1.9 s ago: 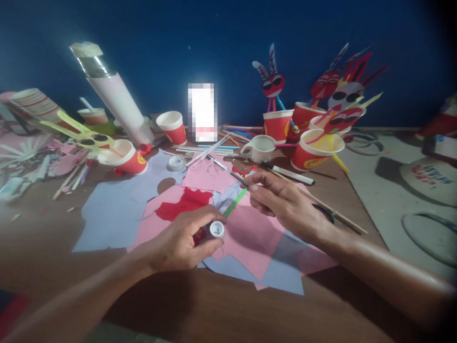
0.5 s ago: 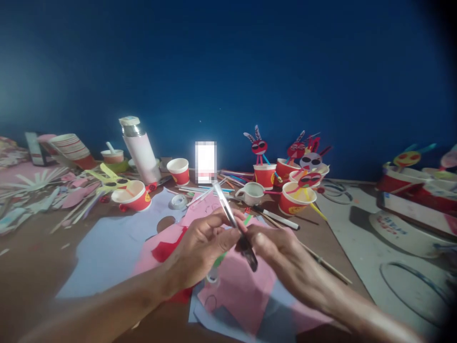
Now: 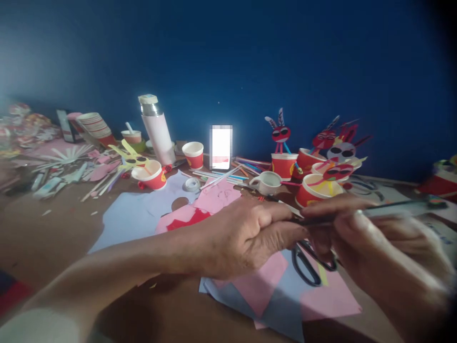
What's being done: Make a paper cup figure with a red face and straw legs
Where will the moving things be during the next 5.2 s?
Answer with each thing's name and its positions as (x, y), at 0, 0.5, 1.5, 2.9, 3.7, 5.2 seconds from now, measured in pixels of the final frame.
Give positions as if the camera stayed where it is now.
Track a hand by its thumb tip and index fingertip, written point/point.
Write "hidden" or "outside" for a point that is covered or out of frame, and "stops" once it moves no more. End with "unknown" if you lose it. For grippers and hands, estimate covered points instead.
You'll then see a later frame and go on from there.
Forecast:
black pen with clear barrel: (366, 213) (312, 220) (267, 225) (257, 239) (251, 245) (264, 272)
black pen cap: (298, 222) (197, 230) hidden hidden hidden hidden
left hand: (307, 231)/(311, 262) (225, 232)/(222, 231) (226, 266)/(229, 259) (226, 268)/(229, 251) (226, 266)/(230, 251) (229, 265)/(230, 252)

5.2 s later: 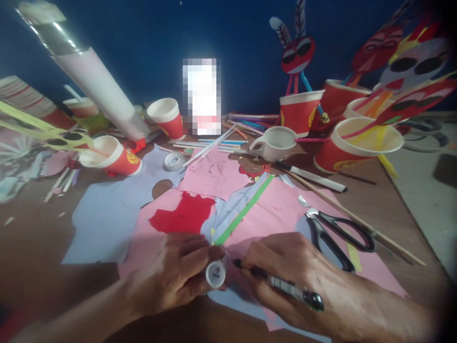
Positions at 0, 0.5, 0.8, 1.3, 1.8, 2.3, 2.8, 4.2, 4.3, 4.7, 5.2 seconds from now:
black pen with clear barrel: (277, 283) (275, 322) (276, 309) (277, 264) (252, 227) (198, 211) (189, 216) outside outside outside outside
white glue stick: (216, 273) (218, 272) (218, 271) (218, 272) (221, 268) (222, 263) (223, 261) stops
right hand: (253, 273)/(246, 283) (247, 294)/(245, 312) (249, 293)/(250, 308) (249, 263)/(250, 274) (233, 238)/(237, 254) (201, 235)/(226, 249) (199, 243)/(228, 251) outside (245, 338)/(239, 333) (234, 327)/(228, 316) (241, 328)/(236, 327)

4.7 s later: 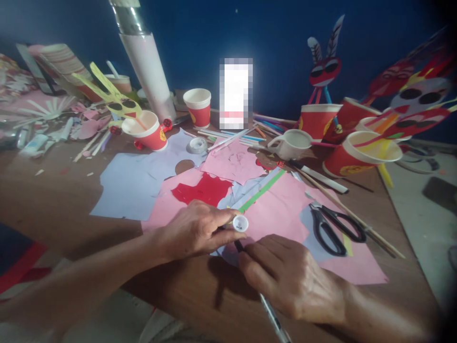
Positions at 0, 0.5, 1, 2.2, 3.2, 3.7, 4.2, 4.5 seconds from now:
black pen with clear barrel: (262, 296) (264, 298) (284, 287) (266, 289) (290, 258) (311, 208) (306, 195) (301, 204)
white glue stick: (239, 225) (239, 224) (239, 225) (239, 225) (237, 225) (233, 214) (209, 171) (209, 172)
left hand: (242, 234)/(238, 224) (243, 236)/(239, 225) (243, 236)/(237, 226) (241, 235)/(239, 224) (237, 234)/(239, 224) (227, 218)/(235, 218) (208, 181)/(213, 173) (210, 181)/(212, 176)
right hand: (251, 269)/(242, 265) (255, 272)/(248, 274) (266, 257)/(265, 270) (254, 262)/(248, 268) (268, 244)/(267, 255) (282, 208)/(280, 217) (292, 189)/(281, 187) (277, 201)/(276, 201)

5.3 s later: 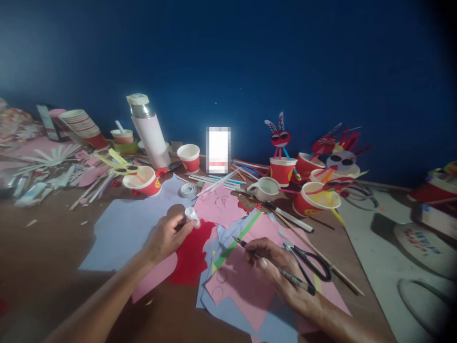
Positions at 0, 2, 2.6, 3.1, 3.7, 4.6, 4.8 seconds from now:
black pen with clear barrel: (274, 266) (263, 273) (266, 287) (259, 289) (257, 286) (236, 221) (233, 214)
black pen cap: hidden hidden (225, 273) (211, 267) (218, 269) (218, 213) (217, 207)
right hand: (257, 258)/(246, 255) (260, 267)/(257, 281) (254, 281)/(244, 291) (260, 285)/(247, 299) (257, 287)/(244, 291) (253, 222)/(252, 229) (253, 217)/(250, 222)

